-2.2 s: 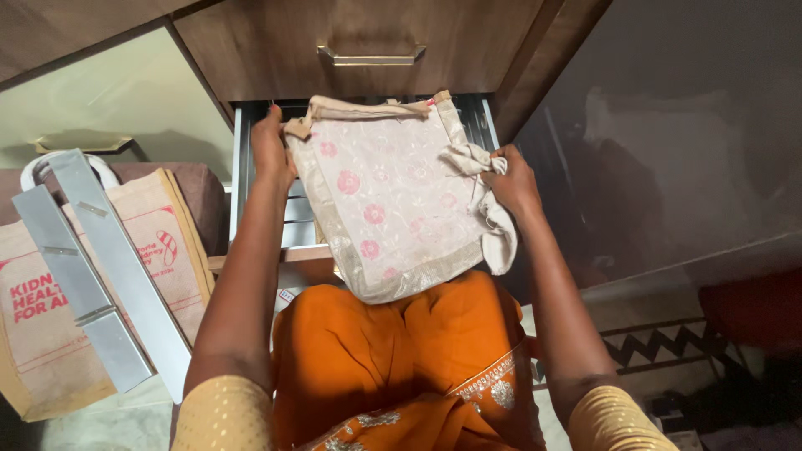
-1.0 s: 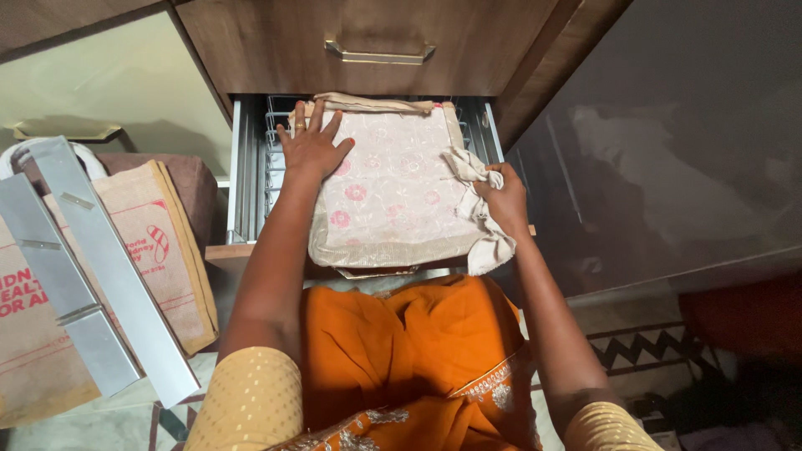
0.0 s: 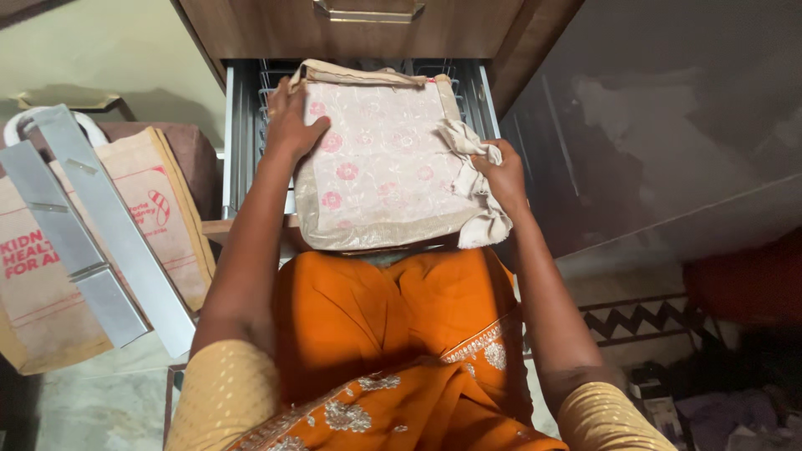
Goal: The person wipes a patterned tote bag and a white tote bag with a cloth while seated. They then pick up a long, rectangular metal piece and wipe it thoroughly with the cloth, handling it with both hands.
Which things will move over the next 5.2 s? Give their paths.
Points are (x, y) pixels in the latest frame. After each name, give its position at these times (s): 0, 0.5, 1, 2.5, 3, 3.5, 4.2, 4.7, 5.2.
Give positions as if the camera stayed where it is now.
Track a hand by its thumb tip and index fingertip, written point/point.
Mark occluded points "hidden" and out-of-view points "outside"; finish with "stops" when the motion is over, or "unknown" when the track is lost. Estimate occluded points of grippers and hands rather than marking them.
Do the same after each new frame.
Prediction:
white tote bag with pink floral pattern: (382, 159) (382, 155) (375, 138) (393, 126) (384, 144) (387, 150) (392, 153) (395, 144) (381, 134)
off-white wiping cloth: (476, 183) (474, 176) (473, 177) (502, 158) (478, 167) (397, 103) (405, 107) (459, 113) (451, 157)
left hand: (331, 119)/(302, 81) (318, 147)/(290, 124) (299, 144)/(282, 122) (314, 115)/(306, 93) (315, 126)/(298, 89) (365, 131)/(346, 71) (359, 133)/(340, 83) (334, 179)/(307, 142) (313, 164)/(293, 129)
right hand: (474, 160)/(479, 147) (475, 156)/(481, 140) (478, 148)/(480, 143) (492, 134)/(489, 122) (475, 147)/(474, 131) (403, 109)/(395, 74) (403, 116)/(410, 78) (467, 111)/(478, 96) (447, 178)/(471, 145)

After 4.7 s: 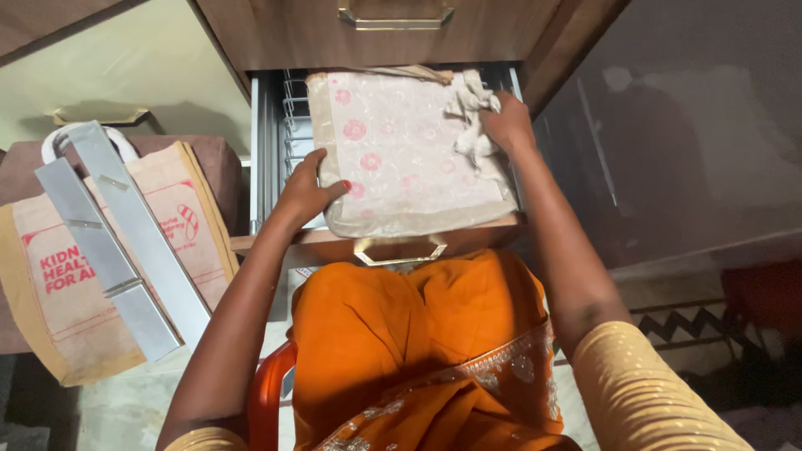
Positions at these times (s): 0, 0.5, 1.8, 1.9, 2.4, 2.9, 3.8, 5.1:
white tote bag with pink floral pattern: (407, 150) (392, 140) (390, 137) (390, 134) (392, 130) stops
off-white wiping cloth: (474, 115) (466, 161) (443, 163) (441, 160) (457, 150) (453, 147) (353, 186) (370, 178)
long rectangular metal strip: (148, 236) (148, 236) (148, 236) (148, 236) (148, 236) (148, 236) (148, 236) (253, 127)
left hand: (347, 187)/(319, 150) (326, 171)/(306, 137) (353, 203)/(339, 168) (355, 201)/(341, 166) (350, 182)/(335, 161) (340, 173)/(327, 163) (218, 213)/(201, 206) (290, 200)/(266, 162)
right hand: (483, 112)/(494, 97) (462, 183)/(487, 148) (445, 200)/(452, 148) (445, 193)/(451, 146) (460, 166)/(471, 142) (461, 161)/(464, 139) (375, 201)/(357, 184) (387, 198)/(375, 178)

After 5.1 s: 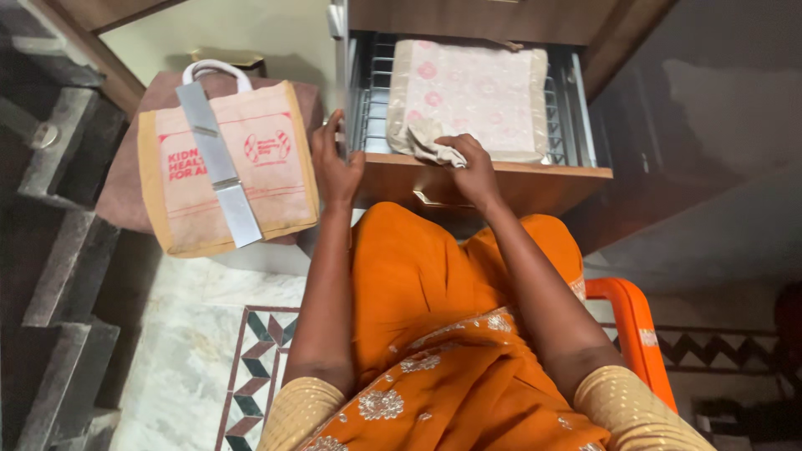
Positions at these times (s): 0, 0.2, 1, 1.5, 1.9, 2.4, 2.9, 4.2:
off-white wiping cloth: (432, 143) (461, 137) (519, 149) (551, 137) (526, 150) (525, 158) (552, 151) (537, 163)
long rectangular metal strip: (341, 69) (371, 72) (454, 185) (453, 189) (444, 194) (443, 194) (443, 195) (435, 196)
left hand: (353, 152)/(338, 110) (371, 157)/(359, 115) (425, 217)/(447, 174) (440, 213)/(442, 174) stops
right hand: (445, 165)/(438, 144) (469, 162)/(470, 139) (503, 166)/(517, 143) (557, 169)/(562, 134) (539, 179)/(527, 146) (529, 192)/(524, 155) (560, 182)/(559, 148) (504, 181)/(522, 153)

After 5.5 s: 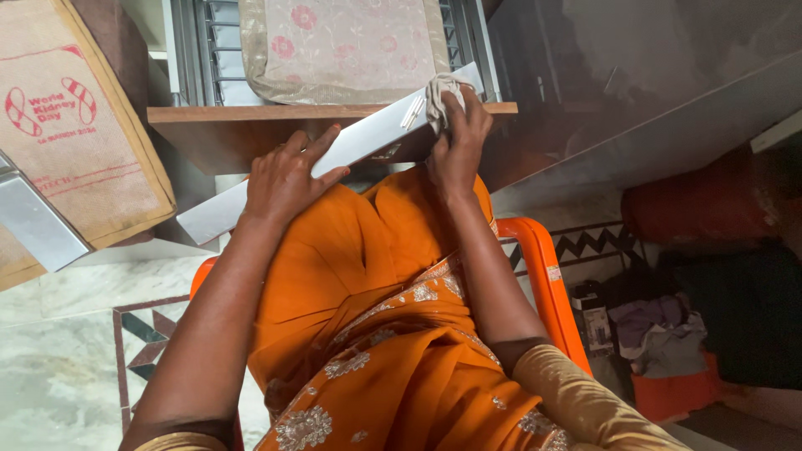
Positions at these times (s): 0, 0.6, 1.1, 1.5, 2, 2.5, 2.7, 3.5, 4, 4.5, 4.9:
off-white wiping cloth: (441, 100) (424, 121) (373, 148) (377, 123) (370, 122) (442, 102) (456, 101) (331, 150) (409, 129) (441, 124) (379, 145)
long rectangular metal strip: (336, 153) (335, 152) (333, 150) (332, 148) (330, 147) (382, 131) (391, 125) (400, 125) (398, 127) stops
left hand: (344, 173)/(336, 127) (343, 173)/(335, 127) (340, 171)/(331, 125) (340, 171)/(331, 124) (339, 171)/(328, 122) (343, 173)/(317, 123) (331, 172)/(294, 126) (318, 172)/(297, 124) (328, 171)/(294, 125) stops
right hand: (449, 137)/(443, 96) (427, 140)/(435, 104) (377, 173)/(375, 138) (381, 135)/(382, 97) (372, 141)/(373, 105) (447, 115)/(452, 83) (457, 115)/(465, 85) (339, 180)/(330, 140) (417, 146)/(414, 110) (446, 143)/(451, 107) (387, 167)/(383, 129)

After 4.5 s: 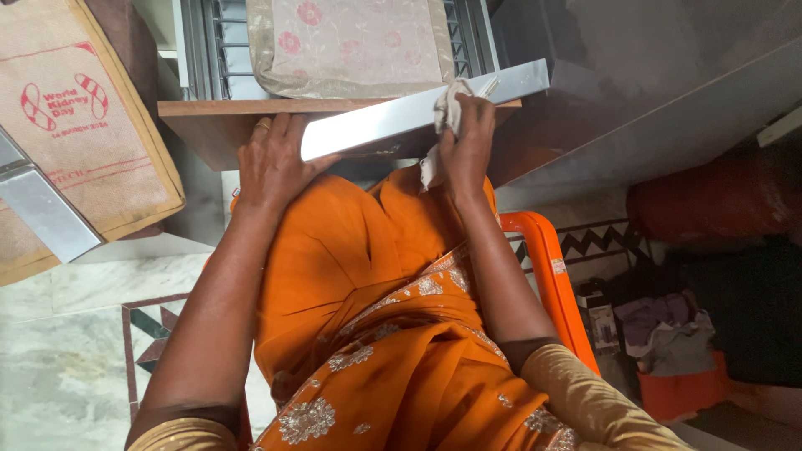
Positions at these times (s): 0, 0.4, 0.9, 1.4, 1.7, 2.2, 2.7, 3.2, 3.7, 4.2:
off-white wiping cloth: (447, 113) (386, 133) (452, 97) (445, 95) (391, 110) (299, 134) (291, 135) (289, 132) (331, 123) (439, 104)
left hand: (337, 159)/(303, 112) (334, 159)/(304, 112) (321, 125)/(294, 103) (236, 111)/(271, 122) (228, 107)/(273, 113) (233, 106)/(271, 106) (233, 107)/(265, 106) (249, 104)/(281, 106) (252, 98)/(279, 108) (251, 98)/(273, 108)
right hand: (452, 133)/(457, 96) (393, 156)/(391, 117) (455, 116)/(459, 80) (447, 113)/(450, 79) (400, 130)/(393, 94) (313, 161)/(293, 122) (312, 162)/(287, 119) (308, 160)/(281, 117) (352, 151)/(330, 106) (446, 125)/(447, 85)

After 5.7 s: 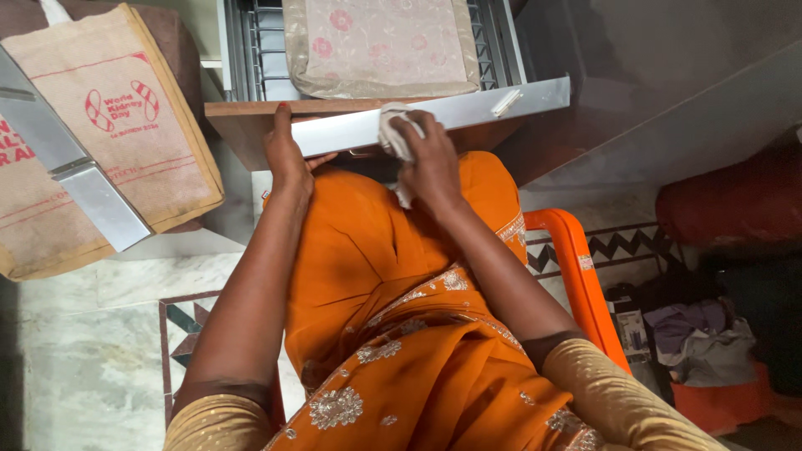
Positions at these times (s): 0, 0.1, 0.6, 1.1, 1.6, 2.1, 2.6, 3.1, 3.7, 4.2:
off-white wiping cloth: (396, 133) (412, 129) (468, 118) (351, 144) (440, 119) (468, 109) (464, 116) (454, 120) (399, 132) (329, 213)
long rectangular metal strip: (429, 116) (427, 115) (426, 114) (430, 142) (426, 125) (427, 105) (409, 107) (392, 109) (382, 108) (417, 123)
left hand: (283, 103)/(306, 113) (280, 102)/(304, 113) (280, 103)/(303, 114) (295, 107)/(310, 135) (251, 101)/(290, 119) (235, 117)/(274, 129) (229, 102)/(238, 107) (215, 109)/(222, 106) (227, 154)/(223, 139) (260, 194)/(316, 175)
right hand: (411, 160)/(392, 123) (429, 156)/(411, 119) (472, 133)/(470, 103) (360, 153)/(345, 104) (439, 135)/(442, 82) (480, 123)/(476, 75) (464, 133)/(470, 93) (447, 143)/(460, 102) (401, 156)/(399, 112) (343, 236)/(320, 192)

